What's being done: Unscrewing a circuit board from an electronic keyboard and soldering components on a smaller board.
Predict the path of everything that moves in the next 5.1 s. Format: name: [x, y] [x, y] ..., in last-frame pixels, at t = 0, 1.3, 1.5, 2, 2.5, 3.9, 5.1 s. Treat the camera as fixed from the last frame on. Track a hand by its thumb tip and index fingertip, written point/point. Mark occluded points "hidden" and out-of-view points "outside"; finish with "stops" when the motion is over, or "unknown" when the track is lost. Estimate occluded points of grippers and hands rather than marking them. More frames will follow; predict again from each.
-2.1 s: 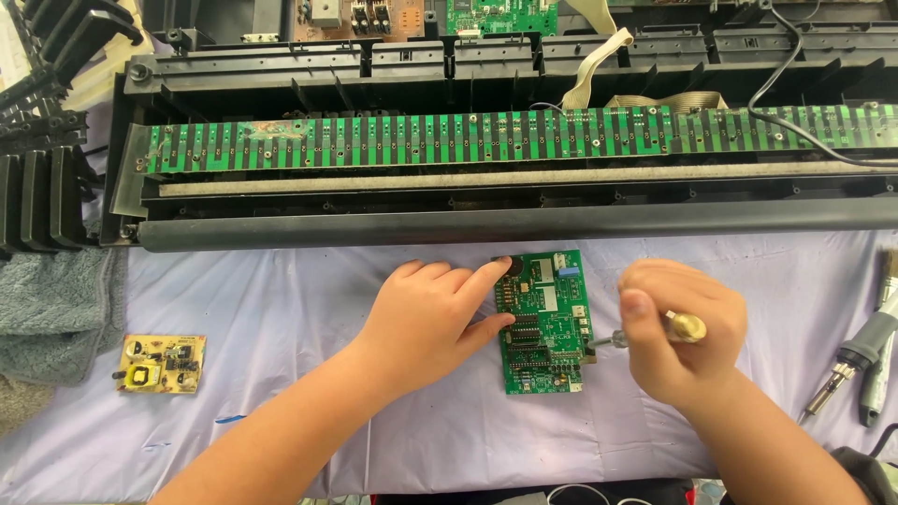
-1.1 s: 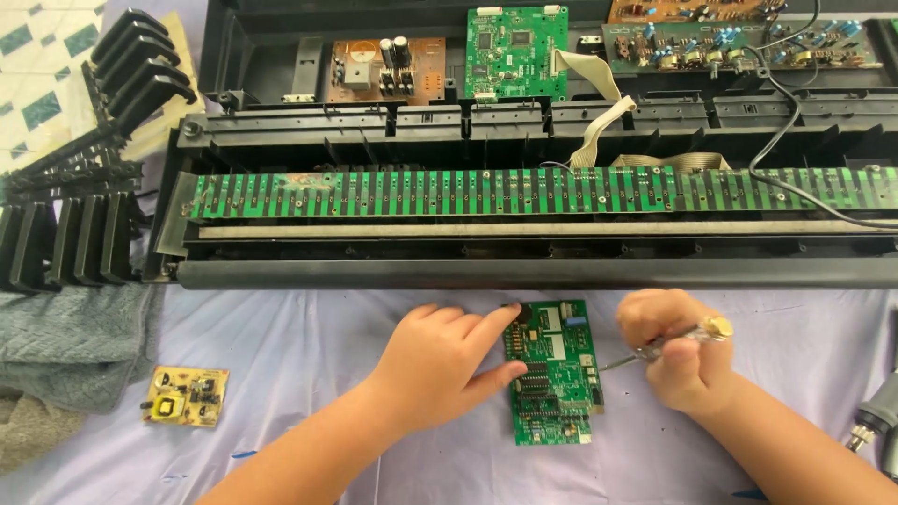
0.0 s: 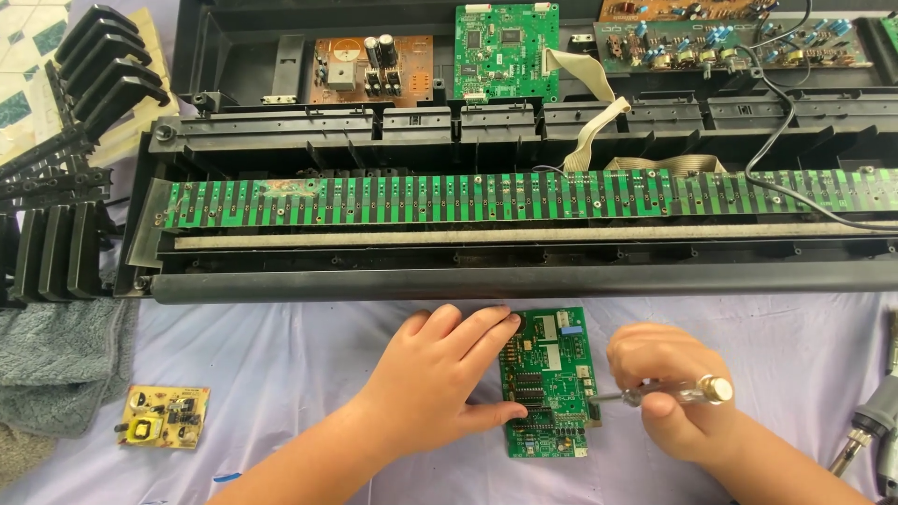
clear tester screwdriver with gold cap: [662, 394] [634, 410] [646, 405] [638, 480] [651, 481] [631, 487] [631, 457]
right hand: [641, 400]/[628, 393] [592, 404]/[615, 421] [609, 392]/[639, 417] [586, 464]/[608, 472] [601, 464]/[632, 478] [577, 479]/[615, 485] [583, 453]/[612, 461]

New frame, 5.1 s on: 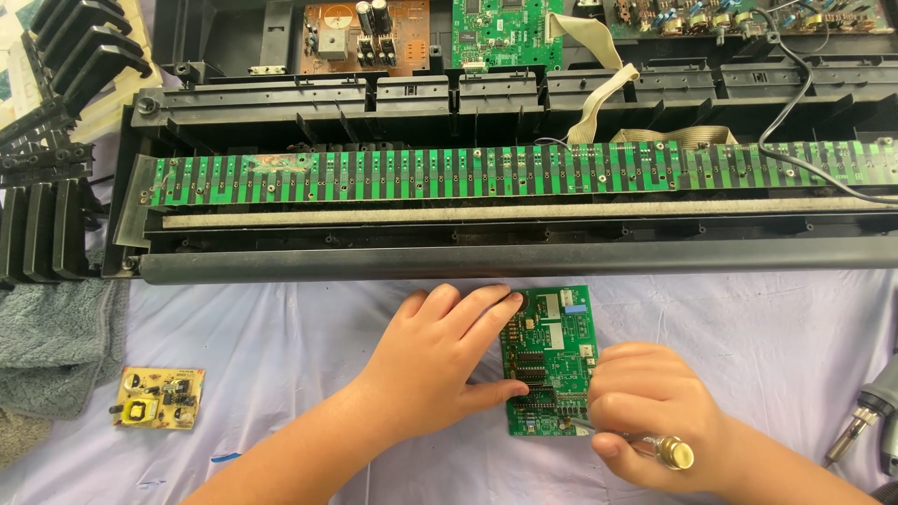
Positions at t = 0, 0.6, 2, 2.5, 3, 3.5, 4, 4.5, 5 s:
clear tester screwdriver with gold cap: [634, 439] [632, 386] [650, 364] [710, 308] [664, 317] [612, 352] [617, 347] [610, 349] [598, 362]
right hand: [584, 436]/[614, 443] [592, 366]/[619, 397] [602, 341]/[616, 349] [715, 280]/[683, 298] [628, 297]/[631, 310] [576, 349]/[579, 338] [580, 343]/[584, 333] [571, 344]/[575, 337] [560, 366]/[561, 349]

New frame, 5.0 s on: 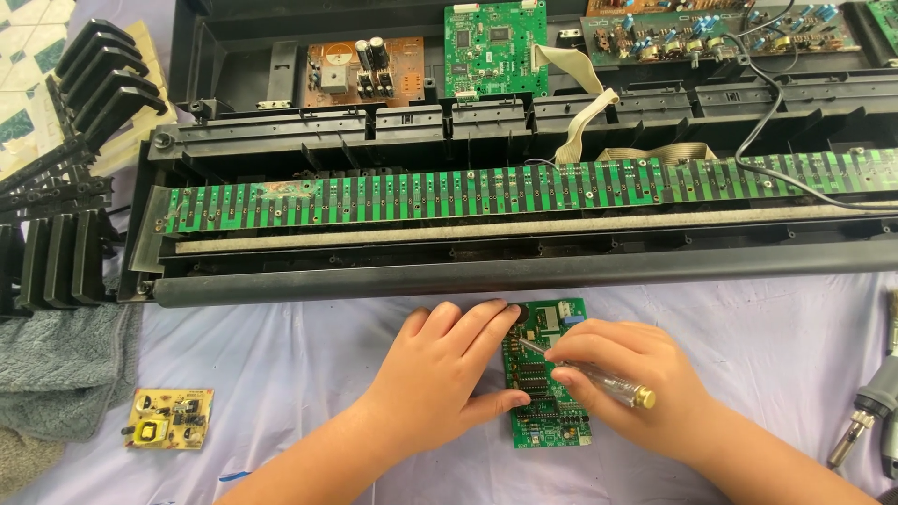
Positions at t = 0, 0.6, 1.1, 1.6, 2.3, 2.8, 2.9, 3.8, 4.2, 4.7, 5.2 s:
clear tester screwdriver with gold cap: [592, 373] [592, 373] [594, 377] [594, 374] [599, 377] [607, 372] [602, 377] [668, 333] [739, 207] [639, 251] [610, 347]
right hand: [557, 378]/[556, 361] [558, 380]/[555, 365] [556, 380]/[558, 373] [557, 378]/[559, 370] [562, 381]/[565, 377] [570, 367]/[570, 367] [565, 371]/[569, 371] [655, 310]/[628, 323] [764, 169]/[716, 202] [617, 230]/[608, 252] [575, 353]/[572, 344]

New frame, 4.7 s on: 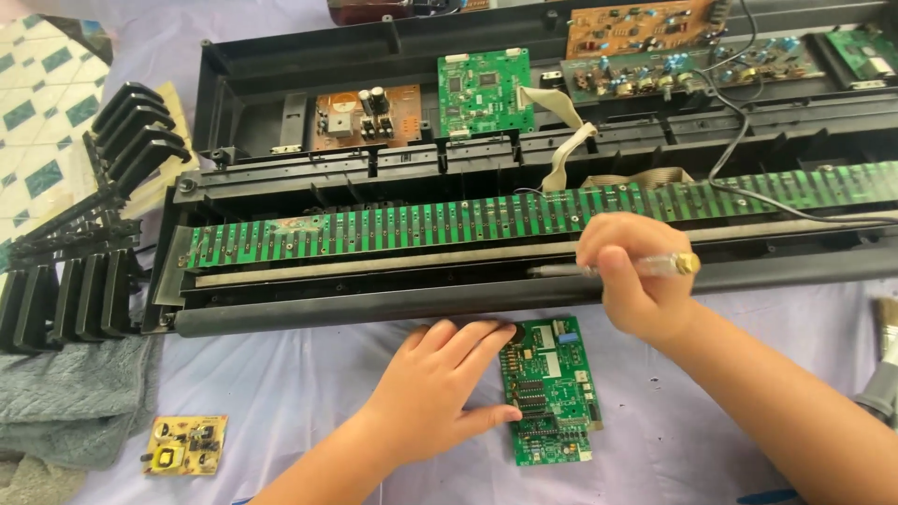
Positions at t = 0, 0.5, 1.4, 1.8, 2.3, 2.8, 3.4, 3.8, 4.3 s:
clear tester screwdriver with gold cap: [620, 268] [601, 360] [599, 382] [574, 405] [592, 391] [596, 393] [600, 381] [603, 396] [602, 404]
left hand: [518, 412]/[508, 328] [517, 408]/[503, 319] [513, 407]/[498, 326] [506, 396]/[499, 328] stops
right hand: [599, 250]/[592, 270] [569, 367]/[566, 359] [565, 391]/[557, 374] [540, 419]/[549, 385] [561, 416]/[558, 384] [560, 417]/[563, 378] [563, 401]/[568, 363] [565, 409]/[569, 377] [566, 414]/[567, 387]

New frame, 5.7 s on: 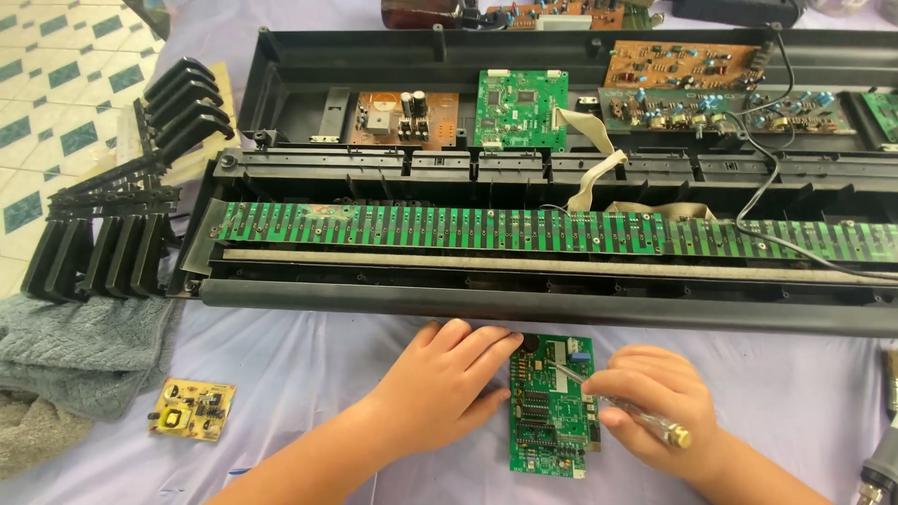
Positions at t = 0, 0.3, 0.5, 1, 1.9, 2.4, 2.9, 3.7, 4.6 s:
clear tester screwdriver with gold cap: [624, 404] [615, 398] [614, 390] [609, 388] [602, 381] [598, 386] [600, 386] [608, 393] [604, 403]
left hand: [501, 395]/[517, 337] [502, 399]/[517, 338] [502, 400]/[516, 340] [503, 399]/[515, 338] [512, 401]/[521, 348] [516, 413]/[520, 337] stops
right hand: [589, 415]/[590, 393] [580, 401]/[584, 390] [579, 394]/[578, 381] [571, 388]/[573, 376] [571, 390]/[581, 371] [567, 396]/[575, 377] [572, 391]/[581, 377] [572, 389]/[588, 383] [579, 391]/[579, 382]

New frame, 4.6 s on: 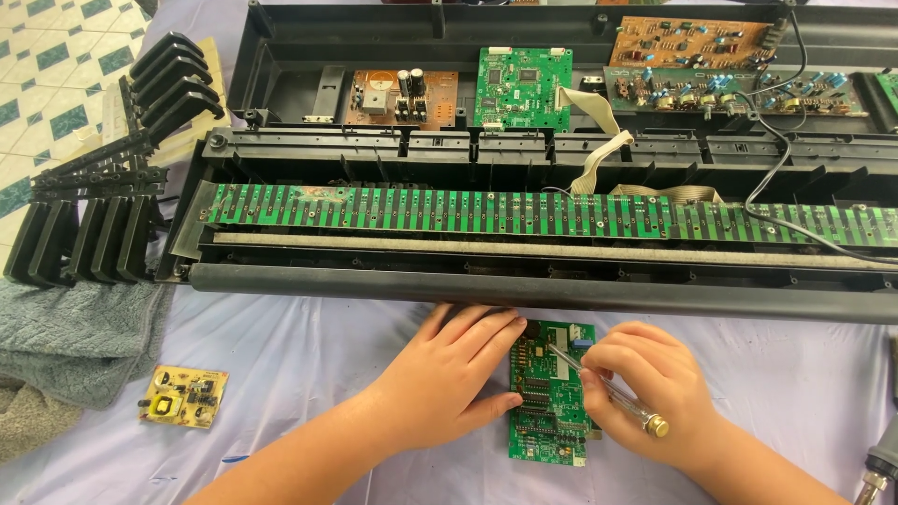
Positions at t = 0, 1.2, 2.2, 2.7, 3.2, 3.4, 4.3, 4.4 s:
clear tester screwdriver with gold cap: [610, 390] [618, 367] [627, 355] [627, 358] [631, 358] [641, 353] [608, 384] [609, 388]
right hand: [585, 378]/[585, 368] [585, 355]/[598, 359] [596, 342]/[604, 353] [598, 343]/[601, 348] [603, 342]/[606, 351] [617, 339]/[618, 346] [576, 382]/[588, 378] [576, 386]/[590, 382]

